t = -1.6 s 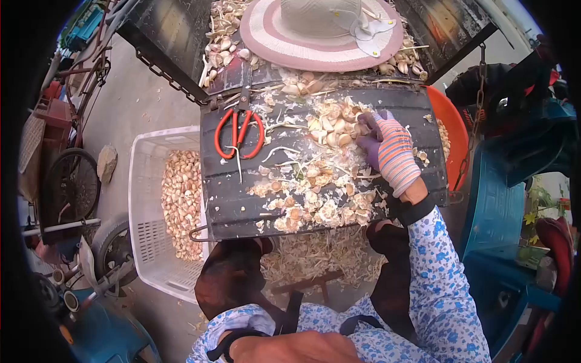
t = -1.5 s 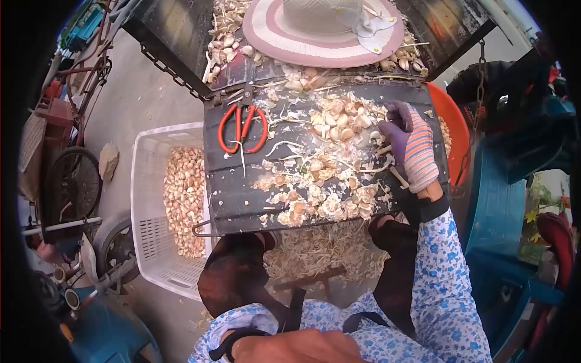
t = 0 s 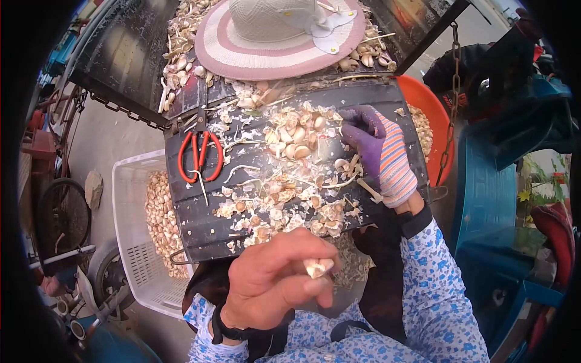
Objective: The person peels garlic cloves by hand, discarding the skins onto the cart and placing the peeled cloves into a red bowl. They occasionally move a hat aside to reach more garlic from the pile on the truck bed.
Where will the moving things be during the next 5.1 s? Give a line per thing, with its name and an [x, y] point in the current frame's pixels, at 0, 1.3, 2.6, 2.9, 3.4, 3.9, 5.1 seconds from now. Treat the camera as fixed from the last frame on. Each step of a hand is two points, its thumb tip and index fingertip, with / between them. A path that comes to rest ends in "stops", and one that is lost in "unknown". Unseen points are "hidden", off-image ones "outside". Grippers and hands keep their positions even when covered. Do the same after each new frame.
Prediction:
handful of garlic cloves: [317, 268] [283, 210] [276, 212] [283, 208] [272, 219] [267, 238] [264, 214]
garlic clove: hidden hidden hidden hidden [283, 197] [278, 209] hidden
left hand: [323, 283]/[326, 249] [272, 184]/[299, 189] [269, 200]/[274, 195] [278, 198]/[280, 193] [272, 200]/[279, 200] [270, 210]/[283, 220] [253, 191]/[270, 202]
right hand: [343, 131]/[341, 119] [317, 152]/[318, 138] [344, 140]/[349, 132] [345, 140]/[345, 128] [288, 188]/[284, 181] [283, 203]/[277, 194] [314, 131]/[307, 115]

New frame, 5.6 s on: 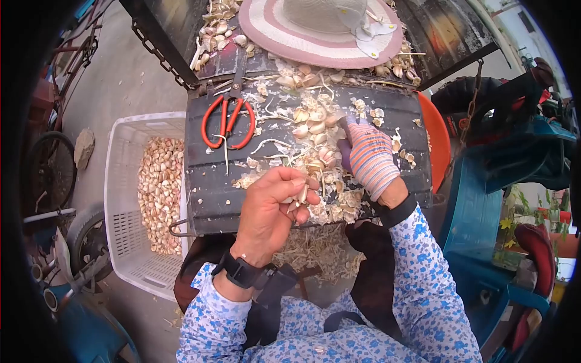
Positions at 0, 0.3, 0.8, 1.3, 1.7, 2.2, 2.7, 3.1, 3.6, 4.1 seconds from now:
handful of garlic cloves: [296, 198] [306, 190] [315, 191] [326, 197] [351, 226] [324, 194] hidden hidden hidden hidden
garlic clove: hidden [350, 138] [337, 181] [337, 180] [374, 209] [333, 177] hidden hidden hidden hidden
garlic clove: hidden hidden hidden hidden hidden hidden hidden [324, 148] [330, 156] [340, 163]
left hand: [297, 181]/[300, 175] [308, 172]/[310, 165] [319, 174]/[321, 170] [331, 178]/[331, 178] [349, 202]/[356, 193] [324, 174]/[327, 169] [350, 352]/[374, 344] [275, 289]/[297, 278] [187, 185]/[188, 177] [334, 174]/[333, 163]
right hand: [343, 142]/[346, 128] [347, 145]/[345, 138] [342, 192]/[338, 170] [344, 188]/[340, 168] [342, 148]/[340, 140] [340, 179]/[334, 155] [326, 165]/[321, 146] [323, 157]/[325, 143] [332, 157]/[327, 156] [346, 166]/[342, 159]

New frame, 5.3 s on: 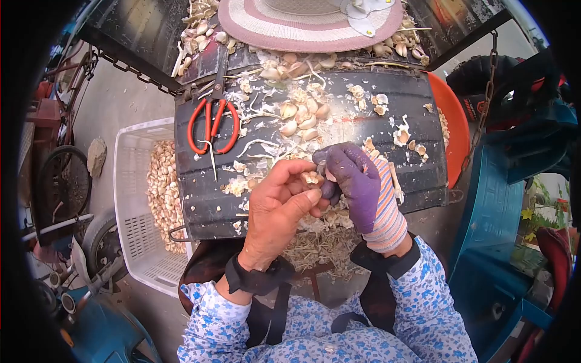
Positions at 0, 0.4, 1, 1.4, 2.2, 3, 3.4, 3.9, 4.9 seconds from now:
garlic clove: [312, 178] [312, 177] [312, 173] [315, 188] [301, 180] [303, 186] hidden hidden hidden
left hand: [313, 189]/[315, 170] [313, 183]/[317, 169] [314, 179]/[319, 162] [321, 193]/[322, 175] [303, 187]/[310, 174] [290, 185]/[300, 179] outside outside [302, 190]/[307, 177]
right hand: [330, 163]/[321, 161] [343, 160]/[339, 148] [330, 177]/[329, 157] [320, 175]/[320, 166] [313, 188]/[311, 173] [319, 182]/[314, 165] [311, 141]/[310, 128] [318, 152]/[319, 138] [365, 162]/[359, 149]

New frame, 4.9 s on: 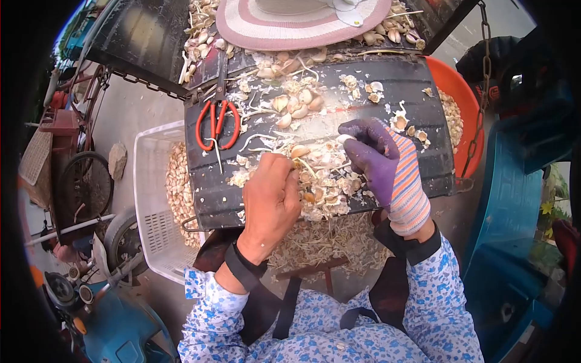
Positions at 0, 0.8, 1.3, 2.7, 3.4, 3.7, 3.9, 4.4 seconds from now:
garlic clove: [346, 140] [303, 162] [288, 168] hidden hidden hidden hidden hidden
garlic clove: hidden hidden hidden hidden hidden [289, 146] [255, 172] [235, 180]
left hand: [294, 178]/[298, 165] [300, 168]/[303, 156] [287, 174]/[289, 164] [215, 347]/[228, 362] [239, 174]/[241, 173] [236, 166]/[248, 170] [236, 160]/[253, 171] [227, 163]/[235, 156]
right hand: [349, 147]/[345, 135] [310, 165]/[312, 158] [297, 168]/[296, 166] [308, 159]/[310, 148] [294, 166]/[289, 148] [279, 160]/[289, 144] [262, 127]/[270, 111] [255, 143]/[267, 129]

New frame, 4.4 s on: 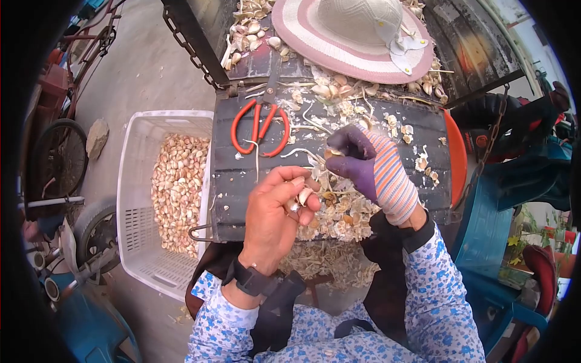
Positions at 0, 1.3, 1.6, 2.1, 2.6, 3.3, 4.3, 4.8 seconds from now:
garlic clove: [332, 153] [405, 264] [388, 244] [363, 218] [350, 211] hidden hidden hidden
garlic clove: hidden [346, 147] [346, 147] [346, 147] [346, 147] [343, 147] [345, 162] [347, 171]
left hand: [299, 176]/[306, 171] [396, 261]/[403, 237] [424, 297]/[432, 294] [367, 231]/[366, 209] [357, 221]/[356, 206] [176, 171]/[166, 159] [338, 162]/[335, 154] [348, 173]/[342, 158]
right hand: [331, 162]/[338, 150] [409, 270]/[416, 241] [421, 305]/[431, 284] [376, 229]/[374, 207] [363, 204]/[362, 196] [353, 162]/[350, 147] [388, 182]/[383, 184] [374, 170]/[371, 159]

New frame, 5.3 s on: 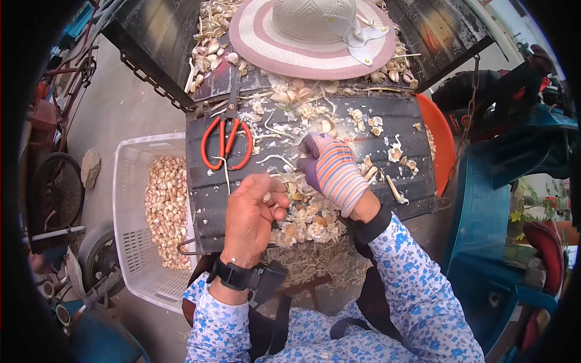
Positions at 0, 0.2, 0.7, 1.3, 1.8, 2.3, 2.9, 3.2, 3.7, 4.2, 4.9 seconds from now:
garlic clove: [304, 154] [294, 179] [300, 187] [302, 185] [330, 303] [305, 239] [290, 197] [289, 193] hidden hidden hidden
garlic clove: [332, 132] [332, 132] [332, 132] [332, 132] [332, 132] [332, 132] [332, 132] [324, 139] [308, 152] [297, 178] hidden
left hand: [265, 174]/[272, 179] [285, 180]/[291, 179] [296, 185]/[294, 178] [302, 190]/[300, 183] [312, 302]/[331, 284] outside [282, 189]/[286, 180] [278, 180]/[288, 175] [283, 181]/[290, 173] [298, 189]/[297, 171] [306, 198]/[309, 175]
right hand: [299, 166]/[304, 154] [297, 182]/[300, 178] [311, 186]/[307, 181] [320, 193]/[312, 168] [351, 122]/[353, 112] [324, 140]/[325, 120] [332, 137]/[335, 124] [321, 146]/[316, 136] [305, 160]/[308, 153] [309, 184]/[303, 169] [319, 185]/[315, 177]

